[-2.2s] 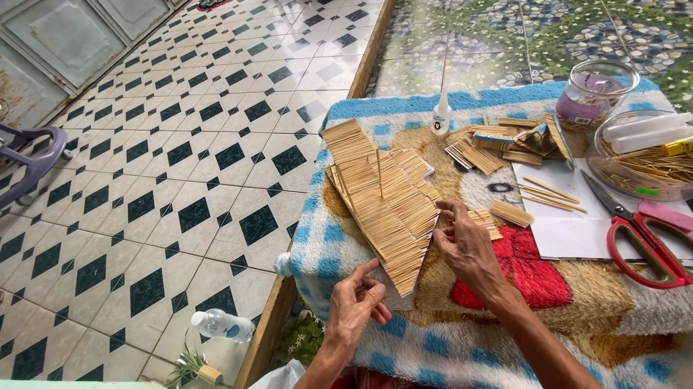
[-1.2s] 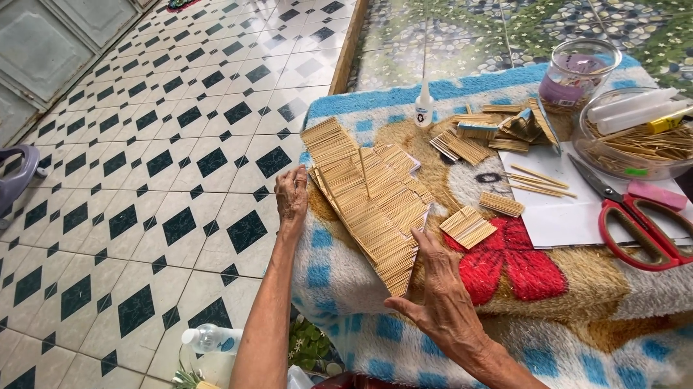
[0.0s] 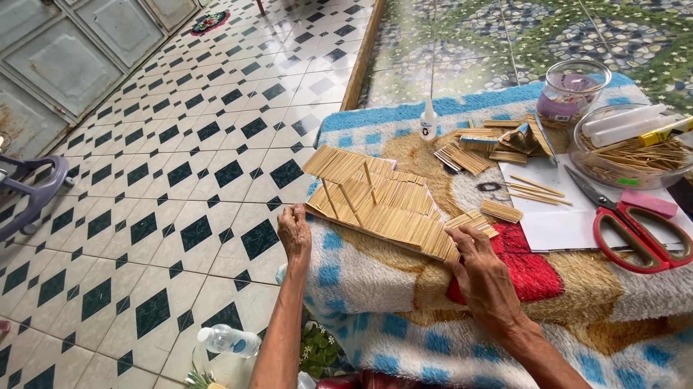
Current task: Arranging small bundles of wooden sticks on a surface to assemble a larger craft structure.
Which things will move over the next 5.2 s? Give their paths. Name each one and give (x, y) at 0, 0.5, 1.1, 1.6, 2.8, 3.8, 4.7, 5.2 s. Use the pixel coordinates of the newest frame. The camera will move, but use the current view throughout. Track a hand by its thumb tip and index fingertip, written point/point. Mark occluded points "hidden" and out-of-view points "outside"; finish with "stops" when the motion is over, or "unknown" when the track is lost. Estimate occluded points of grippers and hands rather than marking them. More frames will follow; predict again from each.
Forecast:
small square panel of sticks: (472, 225) (472, 225) (472, 225) (490, 208) hidden (496, 213) (511, 201) (520, 259)
narrow bundle of short sticks: (500, 211) (500, 211) (500, 211) (515, 194) hidden hidden hidden (511, 200)
left hand: (299, 205)/(302, 212) (298, 221)/(299, 226) (294, 227)/(297, 240) stops
right hand: (449, 265)/(449, 226) (461, 248)/(453, 234) (468, 235)/(461, 228) (481, 210)/(479, 209) (474, 209)/(483, 212) (492, 217)/(476, 200) (515, 189)/(516, 186) (508, 240)/(503, 235)

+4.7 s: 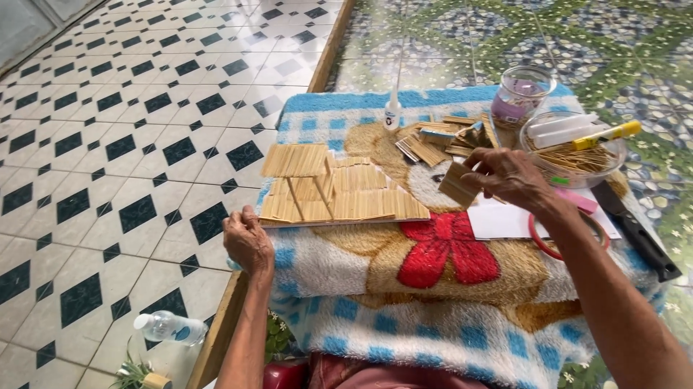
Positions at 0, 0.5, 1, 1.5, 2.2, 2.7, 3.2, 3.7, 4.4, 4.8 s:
small square panel of sticks: (460, 184) (461, 236) (459, 238) hidden hidden (458, 238) stops
right hand: (465, 178)/(467, 176) (455, 225)/(452, 220) (452, 229)/(453, 220) (409, 215)/(412, 215) (393, 202)/(396, 203) (406, 211)/(409, 210) (383, 214)/(388, 212) (380, 213)/(386, 212) (382, 216)/(388, 214) (416, 195)/(418, 192)

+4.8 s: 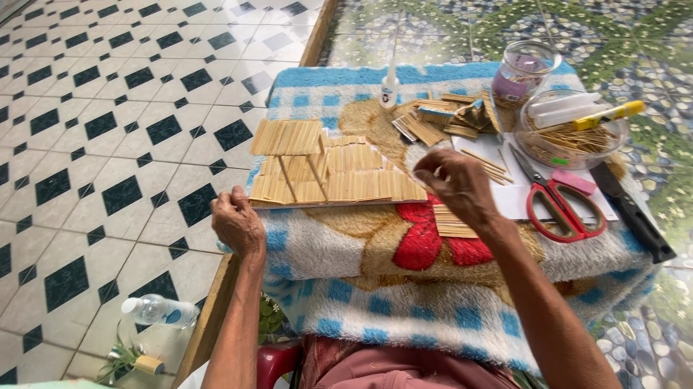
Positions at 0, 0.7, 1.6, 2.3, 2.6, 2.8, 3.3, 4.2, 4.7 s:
left hand: (237, 187)/(242, 204) (236, 189)/(240, 206) (236, 190)/(241, 202) (238, 189)/(240, 207) (232, 190)/(237, 200) (219, 195)/(234, 199) (245, 197)/(248, 186) (252, 202)/(252, 196) (236, 186)/(238, 185)
right hand: (415, 176)/(417, 173) (499, 212)/(503, 212) (492, 173)/(498, 180) (491, 174)/(494, 173) (474, 169)/(476, 168) (454, 181)/(456, 179) (445, 211)/(446, 210) (471, 227)/(468, 223) (502, 243)/(499, 240)

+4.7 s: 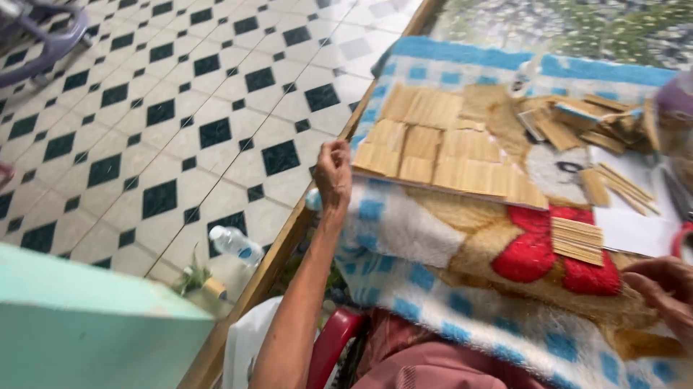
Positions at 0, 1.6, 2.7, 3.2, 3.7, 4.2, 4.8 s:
single thin wooden stick: hidden hidden (591, 58) (563, 150) (543, 179) (535, 186) (534, 183)
right hand: (627, 278)/(622, 273) outside (614, 40)/(610, 44) (584, 152)/(582, 146) (559, 183)/(560, 174) (550, 189)/(555, 188) (542, 183)/(543, 181)

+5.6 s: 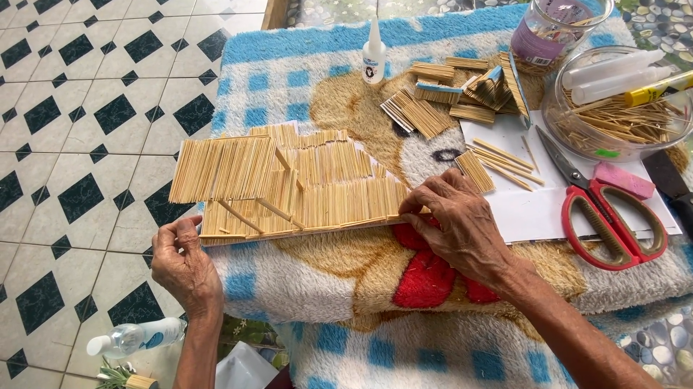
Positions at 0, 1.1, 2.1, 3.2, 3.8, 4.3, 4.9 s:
left hand: (182, 221)/(197, 221) (182, 217)/(196, 224) (181, 223)/(192, 228) (180, 224)/(191, 229) (180, 225)/(192, 230) stops

